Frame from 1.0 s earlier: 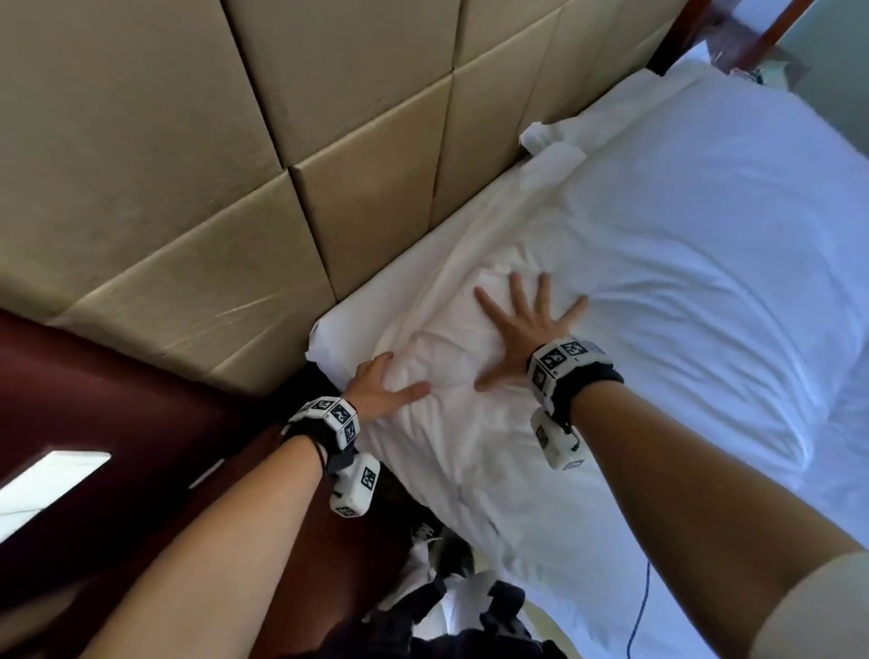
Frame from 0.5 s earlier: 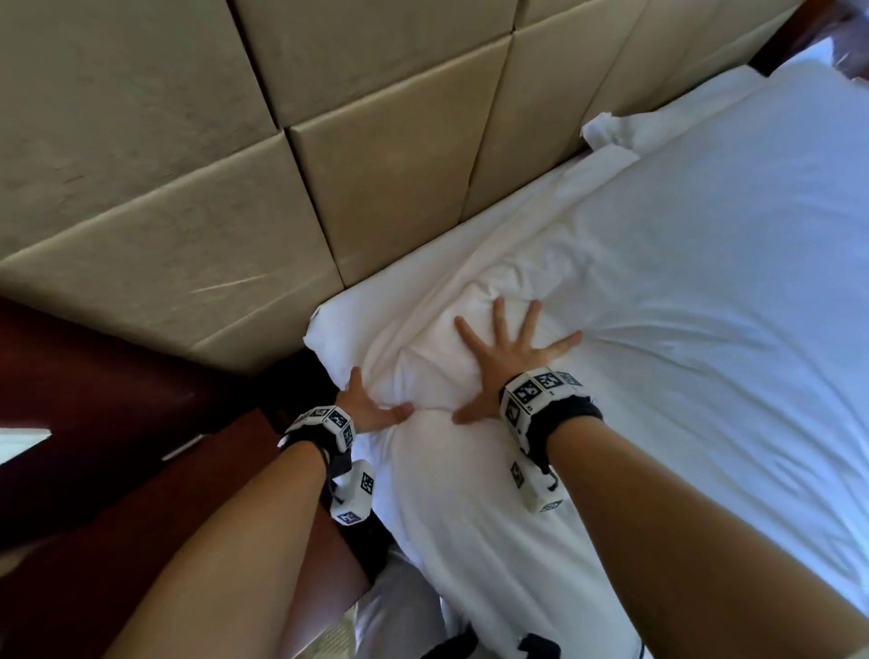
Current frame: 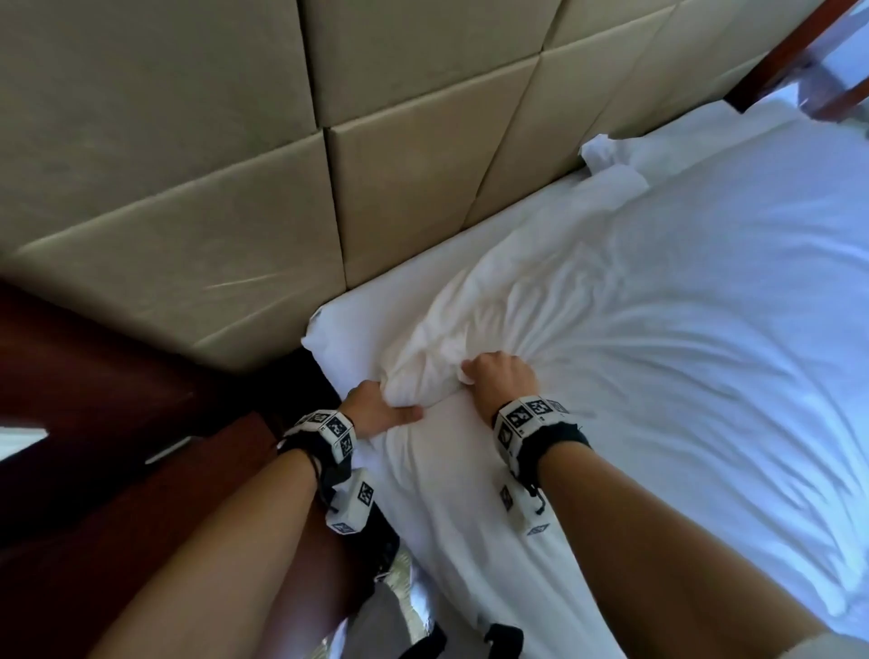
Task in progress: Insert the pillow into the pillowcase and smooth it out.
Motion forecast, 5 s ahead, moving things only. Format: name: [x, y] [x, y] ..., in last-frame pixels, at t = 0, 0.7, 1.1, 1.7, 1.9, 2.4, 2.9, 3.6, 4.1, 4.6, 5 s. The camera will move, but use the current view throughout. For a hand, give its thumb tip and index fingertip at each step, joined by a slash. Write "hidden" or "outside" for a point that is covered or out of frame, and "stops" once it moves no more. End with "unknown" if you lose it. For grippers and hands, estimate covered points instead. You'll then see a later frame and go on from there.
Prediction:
folded white duvet: [665, 347] [647, 280] [646, 290] [633, 285] [584, 341] stops
left hand: [428, 411]/[400, 397] [344, 337]/[304, 320] [447, 368]/[414, 260] [421, 348]/[405, 255] [414, 353]/[397, 263] [482, 369]/[499, 310] [746, 586]/[740, 494] [781, 520]/[799, 424] [799, 392]/[809, 286] [757, 258]/[751, 154] [668, 262]/[644, 195]
right hand: [473, 371]/[473, 370] [396, 285]/[392, 280] [450, 291]/[511, 213] [431, 289]/[466, 219] [460, 295]/[485, 223] [615, 461]/[674, 364] outside outside outside [772, 303]/[787, 197] [692, 289]/[682, 216]

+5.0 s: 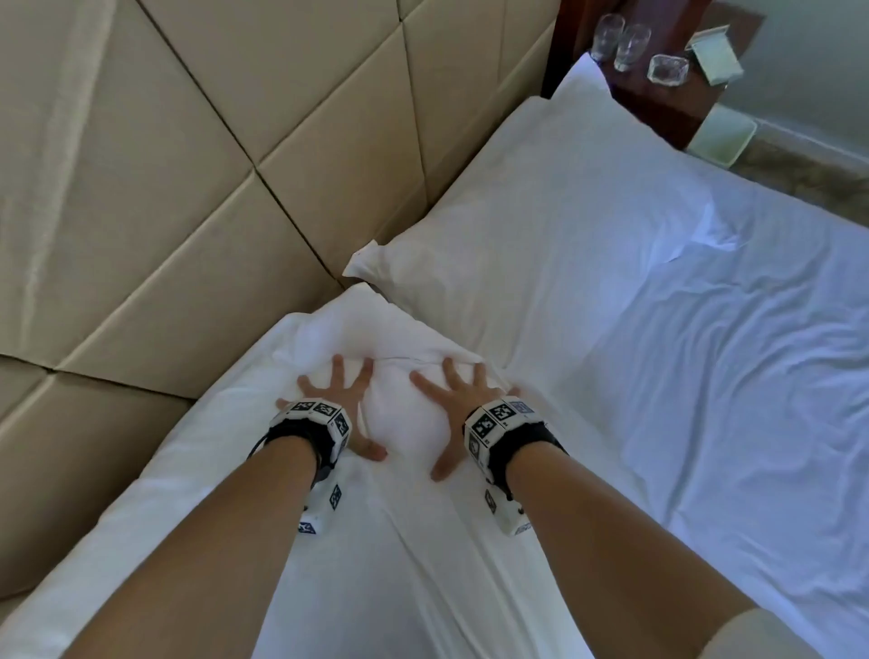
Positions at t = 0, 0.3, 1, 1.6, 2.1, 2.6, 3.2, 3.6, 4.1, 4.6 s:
white pillow in pillowcase: [550, 231] [550, 231] [550, 231] [540, 218] [536, 228] [563, 220] [402, 527] outside [409, 647] [488, 483]
left hand: [399, 458]/[372, 353] [398, 451]/[381, 359] [391, 458]/[376, 362] [388, 460]/[374, 362] [390, 462]/[376, 363] [391, 471]/[368, 380] [224, 492]/[26, 260] outside [412, 635]/[402, 595] [544, 534]/[486, 436]
right hand: [438, 485]/[413, 373] [433, 465]/[414, 370] [494, 360]/[455, 326] [495, 319]/[488, 322] [509, 314]/[497, 319] [611, 199]/[590, 204] [545, 317]/[524, 397] outside outside/[514, 529] [659, 445]/[662, 481]

